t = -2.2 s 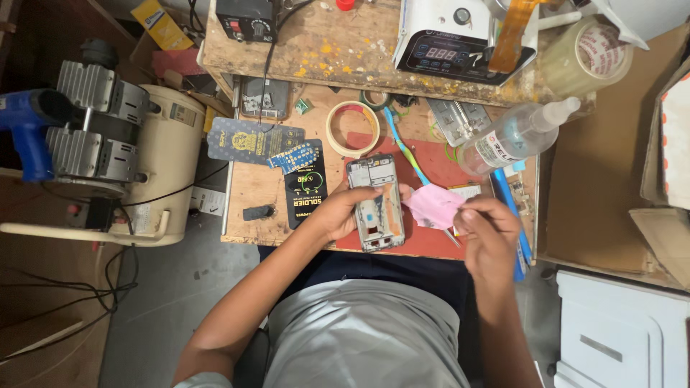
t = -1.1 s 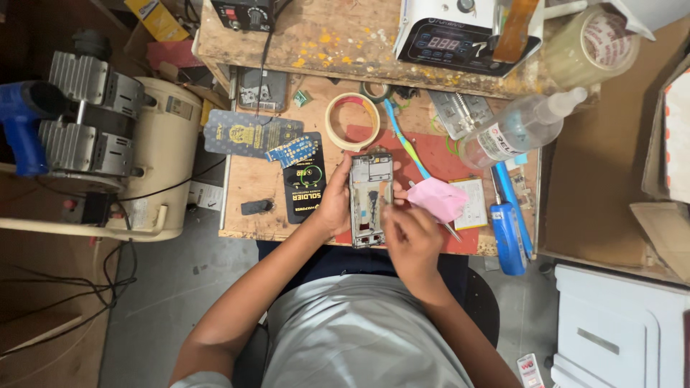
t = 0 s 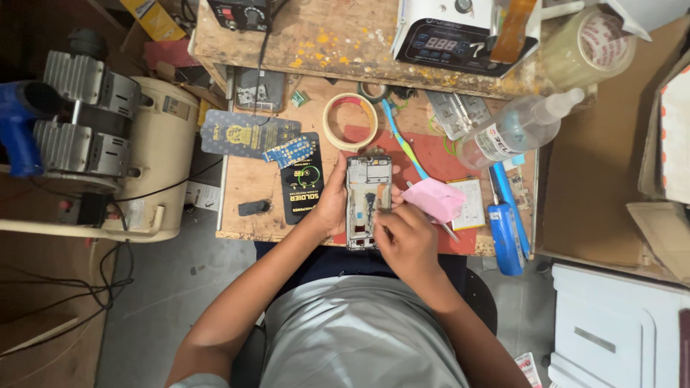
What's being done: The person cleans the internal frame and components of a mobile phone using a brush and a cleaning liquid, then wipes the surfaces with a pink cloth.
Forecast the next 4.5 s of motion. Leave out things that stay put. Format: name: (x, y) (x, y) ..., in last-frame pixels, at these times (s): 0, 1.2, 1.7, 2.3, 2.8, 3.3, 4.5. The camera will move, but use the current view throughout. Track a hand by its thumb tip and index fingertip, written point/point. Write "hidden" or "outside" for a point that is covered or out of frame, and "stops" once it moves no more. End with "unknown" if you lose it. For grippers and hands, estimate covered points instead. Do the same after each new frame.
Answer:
disassembled phone frame: (369, 202) (370, 204) (368, 204) (360, 194) stops
left hand: (339, 151)/(397, 167) (344, 155)/(393, 171) (345, 156)/(393, 169) (319, 150)/(383, 154) (316, 155)/(376, 150) stops
right hand: (378, 219)/(380, 215) (396, 178)/(396, 172) (388, 180)/(389, 178) (384, 236)/(382, 230) (383, 243)/(385, 237) (378, 241)/(379, 234) (372, 242)/(378, 245)

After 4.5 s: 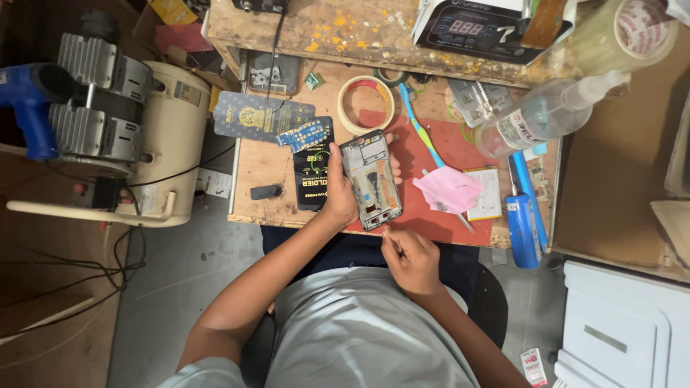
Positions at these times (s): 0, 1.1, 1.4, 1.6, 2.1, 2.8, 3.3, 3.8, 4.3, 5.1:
right hand: (383, 234)/(389, 237) (401, 227)/(405, 226) (403, 223)/(407, 216) (400, 224)/(404, 221) (400, 228)/(403, 220) (400, 229)/(401, 222) (403, 234)/(400, 221) (397, 235)/(398, 226) (397, 227)/(402, 233) (403, 223)/(405, 228)

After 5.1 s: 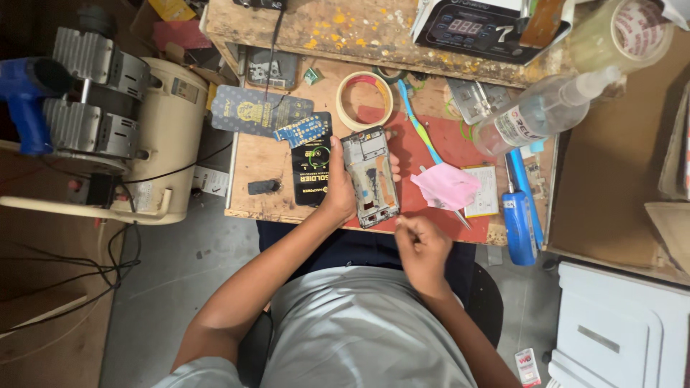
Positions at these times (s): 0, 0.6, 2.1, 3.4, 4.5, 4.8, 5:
disassembled phone frame: (371, 178) (373, 179) (376, 149) (375, 146) (382, 149) stops
left hand: (332, 137)/(388, 138) (333, 137)/(391, 137) (294, 103)/(392, 82) (297, 105)/(394, 82) (307, 106)/(402, 93) (308, 108)/(402, 90) (311, 106)/(404, 96)
right hand: (403, 221)/(404, 225) (398, 224)/(402, 229) (436, 217)/(442, 214) (432, 211)/(440, 216) (438, 211)/(441, 214) stops

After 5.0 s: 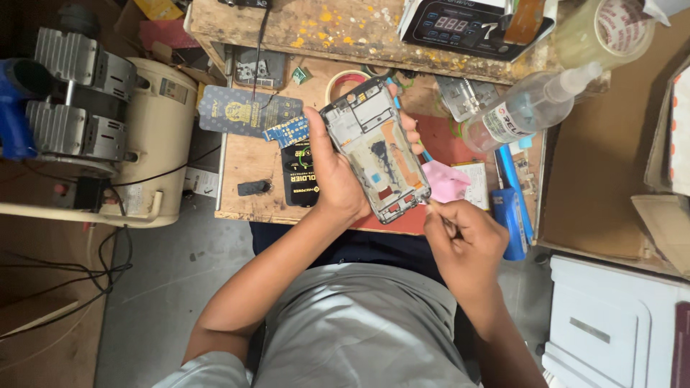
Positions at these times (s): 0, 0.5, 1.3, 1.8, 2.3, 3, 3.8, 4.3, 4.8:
disassembled phone frame: (375, 150) (374, 152) (394, 166) (401, 174) (396, 173) (413, 189) (405, 169) (408, 167) (426, 192)
small metal scraper blade: (425, 202) hidden hidden hidden hidden (410, 196) (401, 207) (399, 206) (418, 190)
left hand: (299, 108)/(392, 95) (299, 112)/(391, 96) (342, 108)/(424, 116) (355, 111)/(430, 127) (350, 109)/(428, 123) (378, 118)/(454, 145) (359, 116)/(428, 111) (362, 132)/(430, 115) (383, 141)/(463, 148)
right hand: (429, 207)/(434, 209) (400, 232)/(405, 228) (397, 242)/(395, 228) (391, 248)/(391, 236) (391, 247)/(390, 235) (413, 215)/(414, 204) (407, 217)/(412, 205) (404, 211)/(411, 205) (418, 202)/(426, 195)

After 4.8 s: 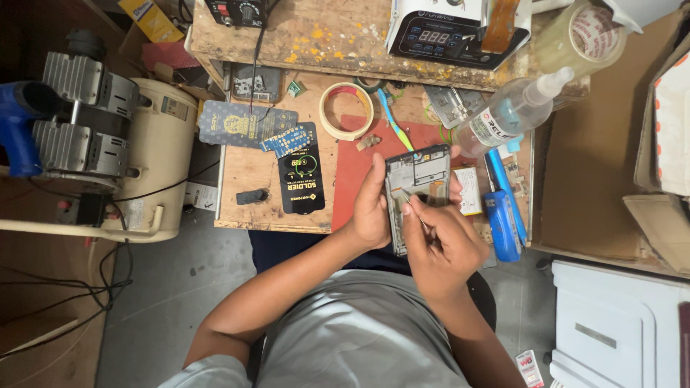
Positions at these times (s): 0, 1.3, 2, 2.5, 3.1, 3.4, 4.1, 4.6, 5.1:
disassembled phone frame: (416, 197) (430, 216) (432, 218) (432, 204) (434, 205) (431, 209) (400, 187) (388, 191) (387, 195)
small metal scraper blade: (408, 195) (424, 189) (448, 186) (446, 192) (460, 193) (456, 189) (488, 188) (454, 194) (450, 187)
left hand: (374, 150)/(449, 156) (394, 160)/(462, 182) (394, 163)/(466, 183) (406, 190)/(457, 178) (409, 192)/(461, 180) (406, 184)/(452, 179) (450, 221)/(445, 148) (447, 207)/(441, 144) (449, 207)/(439, 146)
right hand: (408, 206)/(415, 199) (421, 201)/(428, 196) (445, 196)/(453, 193) (452, 199)/(458, 193) (466, 199)/(469, 192) (464, 207)/(464, 192) (492, 191)/(496, 191) (456, 198)/(462, 198) (449, 193)/(453, 196)

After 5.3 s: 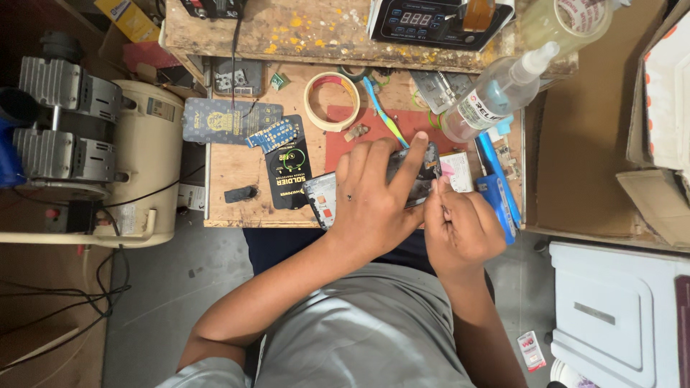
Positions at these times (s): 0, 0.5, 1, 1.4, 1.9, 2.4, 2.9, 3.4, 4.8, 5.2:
disassembled phone frame: (372, 186) (372, 188) (372, 187) (415, 229) (429, 225) (407, 205) (407, 211) stops
small metal scraper blade: (437, 176) (437, 174) (446, 170) (461, 157) (481, 177) (428, 171) (415, 161) (420, 152) (430, 155) (427, 158)
left hand: (438, 197)/(422, 135) (434, 184)/(421, 133) (440, 190)/(411, 135) (433, 211)/(427, 194) (416, 183)/(430, 152) (368, 135)/(434, 131) (374, 139)/(432, 139) (375, 139)/(436, 138) (382, 144)/(442, 143) (383, 144)/(445, 145)
right hand: (437, 182)/(440, 188) (436, 177)/(439, 185) (445, 174)/(450, 177) (464, 165)/(468, 162) (481, 188)/(497, 187) (432, 180)/(442, 165) (418, 174)/(428, 158) (421, 167)/(429, 155) (430, 166)/(441, 165) (424, 169)/(432, 169)

